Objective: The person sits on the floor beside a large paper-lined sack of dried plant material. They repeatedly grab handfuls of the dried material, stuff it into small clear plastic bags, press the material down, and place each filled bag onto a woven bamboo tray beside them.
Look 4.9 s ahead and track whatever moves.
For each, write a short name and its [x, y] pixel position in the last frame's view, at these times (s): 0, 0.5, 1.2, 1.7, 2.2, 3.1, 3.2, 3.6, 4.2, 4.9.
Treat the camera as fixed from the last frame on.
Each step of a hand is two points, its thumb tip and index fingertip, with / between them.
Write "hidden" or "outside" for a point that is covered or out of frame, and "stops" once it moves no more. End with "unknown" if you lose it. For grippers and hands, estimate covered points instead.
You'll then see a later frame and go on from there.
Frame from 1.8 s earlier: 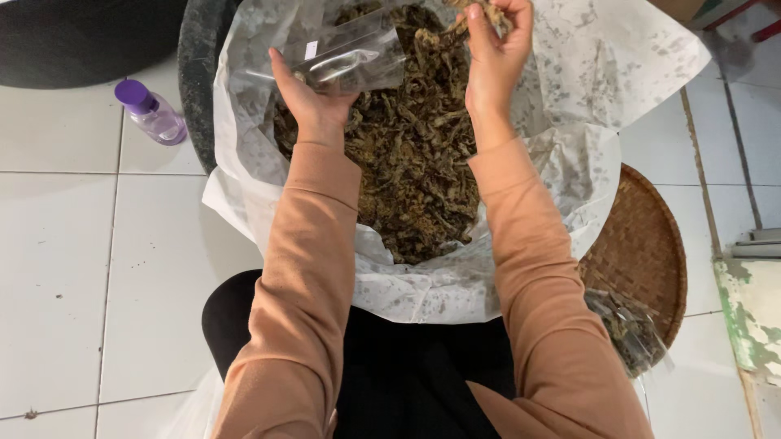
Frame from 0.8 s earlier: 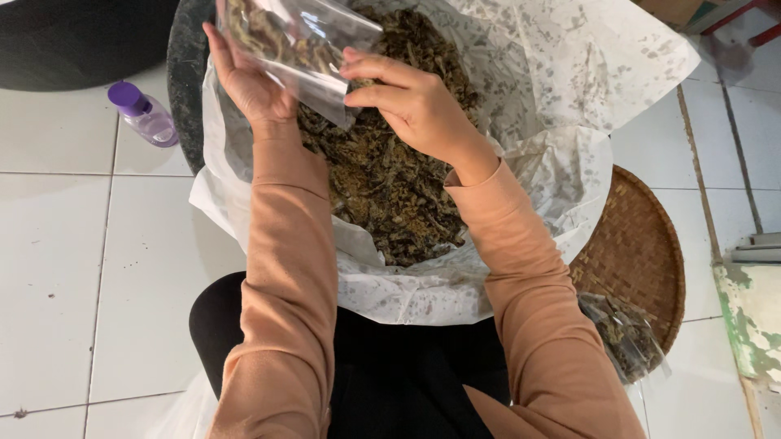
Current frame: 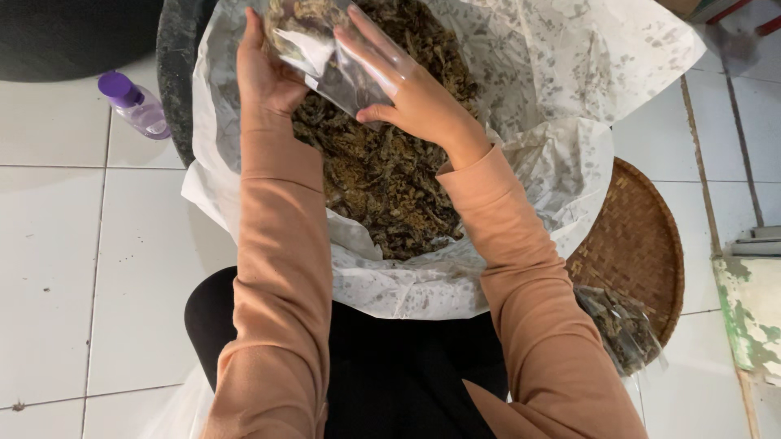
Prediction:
small clear plastic bag with white label: [332, 51] [349, 57] [334, 45] [360, 59] [362, 56] [380, 76] [370, 63] [387, 72] [380, 73] [382, 79]
handful of dried brown pieces: [305, 15] [333, 34] [302, 45] [323, 53] [333, 55] [359, 70] [350, 64] [367, 65] [358, 66] hidden
small bunch of dried brown pieces: hidden hidden hidden hidden [480, 84] [460, 70] [460, 77] [423, 72] hidden hidden
left hand: [243, 12]/outside [295, 20]/[323, 11] [265, 59]/[282, 39] [277, 49]/[302, 33] [290, 64]/[309, 49] [312, 82]/[331, 60] [300, 73]/[324, 47] [323, 59]/[350, 41] [324, 65]/[354, 50] [337, 58]/[363, 51]
right hand: [356, 121]/[339, 32] [368, 75]/[352, 40] [379, 117]/[416, 100] [407, 128]/[412, 103] [464, 94]/[468, 90] [454, 94]/[473, 70] [455, 97]/[470, 73] [430, 90]/[433, 78] [443, 83]/[443, 79] [420, 95]/[413, 85]

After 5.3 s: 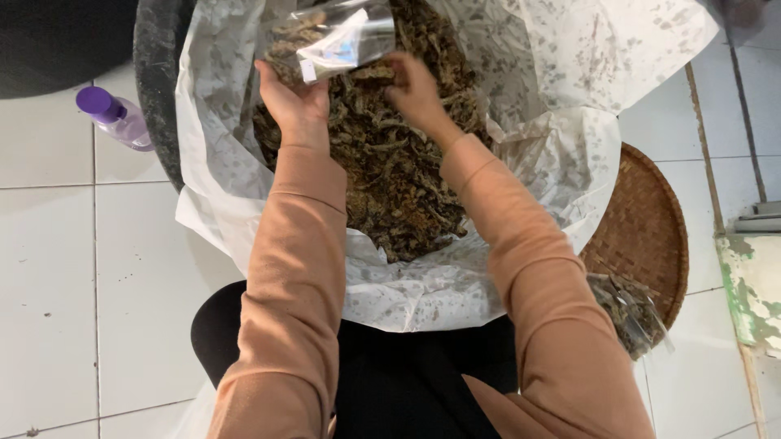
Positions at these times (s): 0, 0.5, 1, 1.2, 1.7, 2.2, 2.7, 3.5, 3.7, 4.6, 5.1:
small clear plastic bag with white label: [330, 40] [336, 32] [368, 41] [362, 38] [360, 31] [313, 29] [354, 29] [341, 42] [341, 38] [324, 41] [341, 31]
bunch of long dried brown strips: hidden [430, 72] [446, 17] [395, 33] [385, 41] [321, 31] [368, 40] hidden hidden hidden hidden
small bunch of dried brown pieces: hidden hidden hidden hidden hidden hidden hidden hidden hidden [394, 108] [414, 44]
left hand: [261, 62]/[280, 39] [266, 60]/[288, 41] [299, 52]/[323, 32] [307, 48]/[332, 23] [280, 42]/[308, 17] [239, 37]/[257, 7] [291, 15]/outside [323, 18]/[339, 18] [312, 17]/[333, 12] [276, 41]/[298, 26] [298, 30]/[326, 16]
right hand: [383, 89]/[382, 52] [418, 84]/[420, 72] [433, 29]/[452, 0] [411, 46]/[410, 1] [442, 36]/[427, 28] [435, 47]/[440, 44] [413, 79]/[413, 78] [390, 101]/[393, 101] [395, 77]/[392, 67] [393, 115]/[384, 104] [430, 66]/[446, 56]

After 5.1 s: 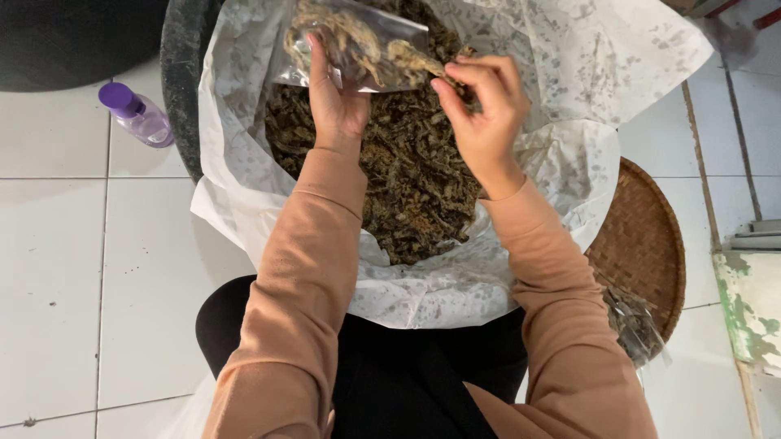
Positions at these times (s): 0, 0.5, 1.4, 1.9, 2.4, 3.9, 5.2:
small clear plastic bag with white label: [351, 46] [371, 61] [700, 271] [598, 298] [630, 305] stops
small clear plastic bag with white label: hidden hidden hidden hidden hidden [384, 52] [336, 98]
left hand: [310, 44]/[336, 31] [366, 46]/[381, 49] [623, 264]/[621, 217] [115, 290]/[97, 287] [130, 304]/[133, 303] [428, 154]/[412, 81] [272, 72]/[291, 69]
right hand: [436, 82]/[451, 73] [409, 92]/[395, 81] [645, 291]/[682, 270] [587, 309]/[610, 298] [630, 261]/[646, 255] [395, 107]/[388, 66] [426, 119]/[475, 131]

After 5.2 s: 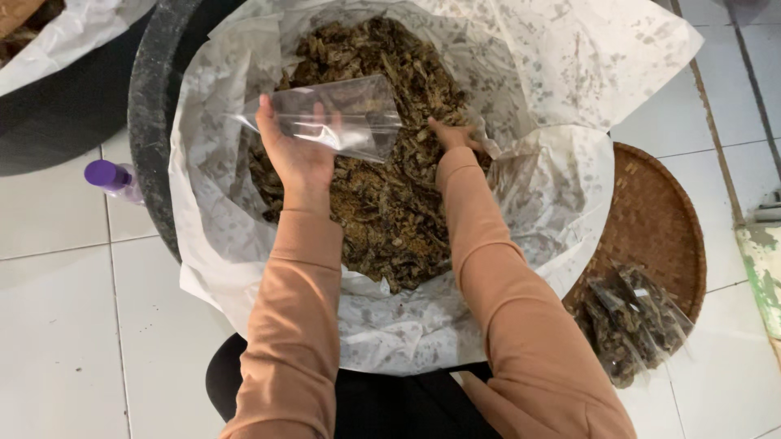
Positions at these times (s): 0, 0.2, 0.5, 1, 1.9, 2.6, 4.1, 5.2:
small clear plastic bag with white label: [330, 117] [338, 133] [342, 130] [376, 129] [372, 106] [357, 106] [360, 117] [326, 112]
large clump of dried tan strips: hidden hidden hidden [524, 48] [462, 59] [416, 93] [355, 129] [333, 114]
left hand: [263, 104]/[282, 95] [272, 114]/[290, 107] [284, 122]/[310, 115] [322, 129]/[353, 121] [322, 119]/[344, 103] [298, 112]/[319, 93] [304, 120]/[322, 91] [301, 104]/[331, 91]
right hand: [427, 118]/[479, 122] [433, 132]/[477, 128] [460, 152]/[475, 128] [508, 69]/[570, 26] [448, 72]/[499, 37] [436, 117]/[462, 69] [426, 160]/[417, 150] [381, 162]/[360, 143]

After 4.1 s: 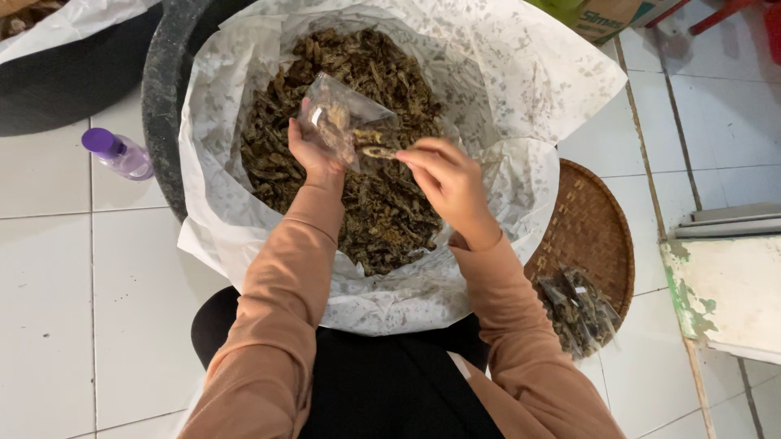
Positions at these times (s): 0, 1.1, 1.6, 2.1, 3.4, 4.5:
small clear plastic bag with white label: [345, 122] [319, 113] [335, 114] [345, 118] [333, 129] [332, 117]
large clump of dried tan strips: [342, 132] [322, 116] [339, 114] [342, 112] [321, 127] [322, 110]
left hand: [291, 119]/[311, 93] [291, 104]/[320, 94] [305, 107]/[326, 100] [323, 116]/[341, 113] [314, 118]/[326, 113] [301, 112]/[321, 101]
right hand: [407, 164]/[400, 155] [364, 164]/[347, 144] [383, 142]/[393, 129] [395, 133]/[405, 130] [424, 175]/[435, 161] [406, 113]/[409, 102]

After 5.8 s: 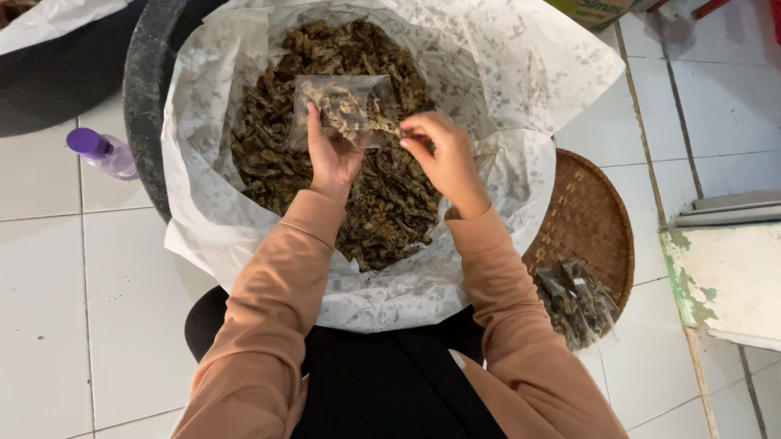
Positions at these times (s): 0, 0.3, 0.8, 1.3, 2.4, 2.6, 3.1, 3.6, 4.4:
small clear plastic bag with white label: [344, 112] [415, 129] [560, 211] [570, 273] [607, 285] stops
small clear plastic bag with white label: hidden hidden hidden hidden hidden [203, 173] [374, 113] [352, 112] [379, 121]
left hand: [309, 106]/[339, 97] [392, 121]/[419, 118] [503, 211]/[485, 174] [97, 326]/[60, 315] [34, 305]/outside [174, 172]/[200, 164] [383, 134]/[349, 123] [385, 136]/[365, 123] [329, 106]/[348, 64]
right hand: [403, 139]/[407, 123] [458, 154]/[461, 147] [540, 246]/[576, 226] [572, 272]/[588, 253] [546, 164]/[565, 158] [461, 130]/[480, 114] [445, 134]/[434, 122] [422, 152]/[416, 134] [375, 164]/[363, 129]

